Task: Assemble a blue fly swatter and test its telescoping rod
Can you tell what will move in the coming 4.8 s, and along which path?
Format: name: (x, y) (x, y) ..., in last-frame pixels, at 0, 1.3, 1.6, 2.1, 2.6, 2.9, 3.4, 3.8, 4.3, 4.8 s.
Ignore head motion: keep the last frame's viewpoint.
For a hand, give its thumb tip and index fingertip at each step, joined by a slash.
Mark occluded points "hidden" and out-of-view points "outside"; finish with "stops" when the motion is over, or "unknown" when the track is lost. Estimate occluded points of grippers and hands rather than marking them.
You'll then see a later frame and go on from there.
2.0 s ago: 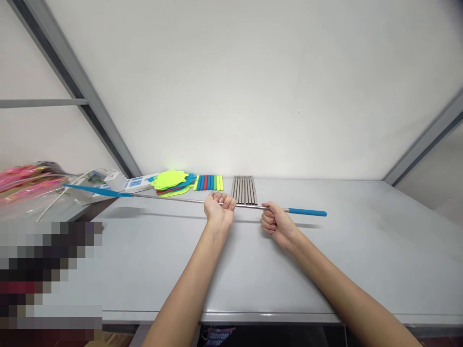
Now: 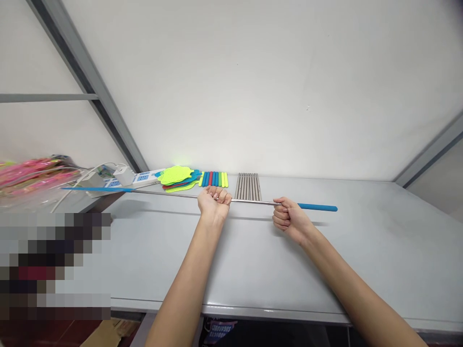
blue fly swatter with telescoping metal rod: (195, 197) (194, 200) (191, 201) (198, 200) (199, 198) (200, 198) (201, 199) (201, 200) (202, 201) (206, 205)
right hand: (275, 200)/(289, 211) (275, 195)/(276, 213) (269, 197)/(268, 219) (287, 190)/(276, 194) (278, 221)/(273, 231) (277, 222)/(270, 230) (276, 223)/(277, 234) (276, 222)/(274, 233) (276, 223)/(275, 234) (275, 222)/(278, 234)

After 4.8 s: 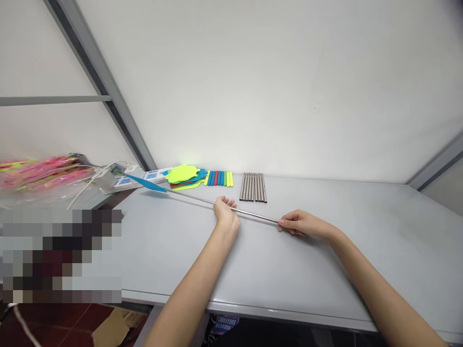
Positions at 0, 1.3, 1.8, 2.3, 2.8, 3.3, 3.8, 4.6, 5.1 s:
blue fly swatter with telescoping metal rod: (211, 203) (223, 197) (222, 191) (220, 197) (220, 196) (220, 198) (227, 199) (212, 199) (210, 198)
right hand: (280, 222)/(282, 234) (284, 216)/(294, 230) (283, 215)/(293, 229) (281, 216)/(292, 228) (284, 218)/(296, 230) (284, 217)/(296, 229) (284, 217)/(295, 231) (263, 208)/(265, 224) (258, 206)/(259, 221)

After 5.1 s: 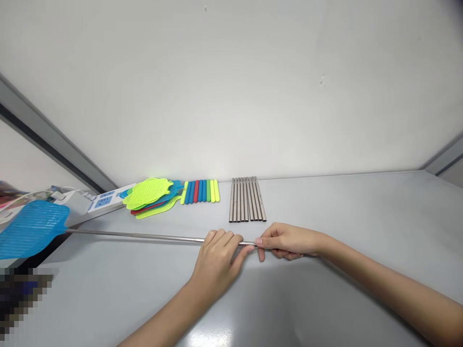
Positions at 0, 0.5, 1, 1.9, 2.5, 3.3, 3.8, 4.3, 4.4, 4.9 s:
blue fly swatter with telescoping metal rod: (182, 239) (182, 241) (183, 246) (174, 248) stops
left hand: (248, 246)/(242, 248) (248, 248)/(242, 251) (250, 256)/(239, 258) (247, 256)/(229, 258) (245, 256)/(226, 259) (241, 253)/(224, 258) (241, 252)/(223, 256) (238, 250)/(221, 254) stops
right hand: (258, 242)/(262, 262) (257, 242)/(261, 258) (259, 256)/(270, 269) (260, 253)/(266, 276) (264, 253)/(271, 274) (271, 253)/(277, 270) (274, 252)/(281, 268) (277, 250)/(283, 265) (277, 249)/(283, 263) (279, 246)/(284, 261)

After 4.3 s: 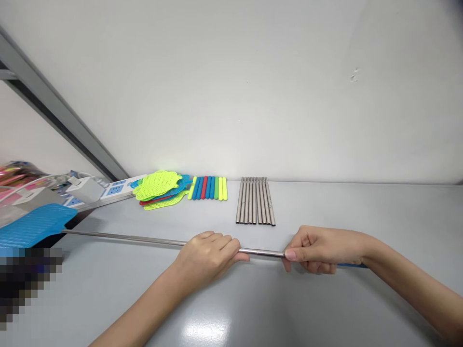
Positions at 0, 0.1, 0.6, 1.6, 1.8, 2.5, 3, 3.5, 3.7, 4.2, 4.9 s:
blue fly swatter with telescoping metal rod: (181, 243) (181, 242) (180, 242) (178, 239) (177, 239) (189, 253) (194, 251) (196, 251) (195, 252) (196, 254) (196, 250)
left hand: (246, 253)/(227, 255) (245, 253)/(227, 255) (243, 251)/(224, 253) (237, 247)/(218, 250) (235, 246)/(217, 251) (263, 261)/(256, 266) (263, 261)/(250, 267) (263, 261)/(246, 267) (262, 261)/(246, 268) (265, 262)/(246, 269) (264, 261)/(243, 265)
right hand: (290, 259)/(295, 276) (290, 258)/(295, 275) (292, 255)/(296, 272) (295, 250)/(297, 267) (296, 251)/(297, 266) (282, 257)/(284, 274) (280, 258)/(284, 277) (279, 258)/(293, 277) (278, 260)/(295, 275) stops

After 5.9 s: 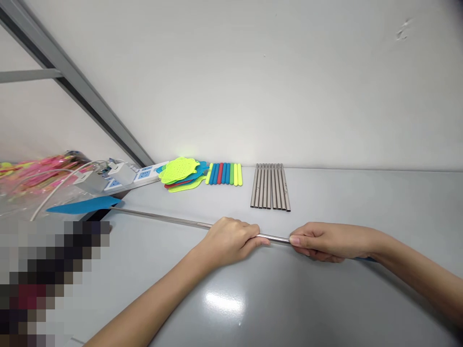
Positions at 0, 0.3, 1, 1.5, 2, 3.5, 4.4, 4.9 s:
left hand: (267, 241)/(247, 243) (265, 240)/(246, 242) (261, 239)/(243, 241) (259, 240)/(240, 240) (258, 238)/(240, 240) (280, 247)/(266, 251) (277, 246)/(263, 251) (277, 246)/(262, 253)
right hand: (294, 245)/(315, 254) (295, 243)/(316, 254) (297, 243)/(318, 254) (298, 244)/(320, 253) (299, 243)/(320, 252) (294, 244)/(314, 259) (292, 243)/(309, 264) (292, 244)/(310, 267)

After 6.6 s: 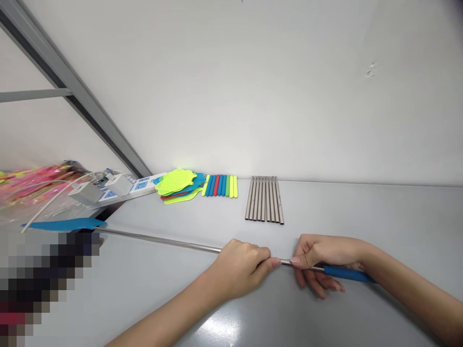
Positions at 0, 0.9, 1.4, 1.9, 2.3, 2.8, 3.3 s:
blue fly swatter with telescoping metal rod: (204, 248) (195, 243) (194, 242) (192, 239) (193, 233) (232, 245) (246, 242)
left hand: (276, 261)/(259, 271) (268, 260)/(249, 263) (264, 256)/(243, 260) (261, 252)/(243, 256) (253, 241)/(239, 247) (270, 255)/(254, 261) (251, 244)/(237, 251)
right hand: (291, 264)/(307, 291) (287, 263)/(289, 282) (293, 261)/(297, 279) (295, 258)/(299, 275) (308, 245)/(313, 261) (294, 258)/(301, 276) (306, 250)/(316, 267)

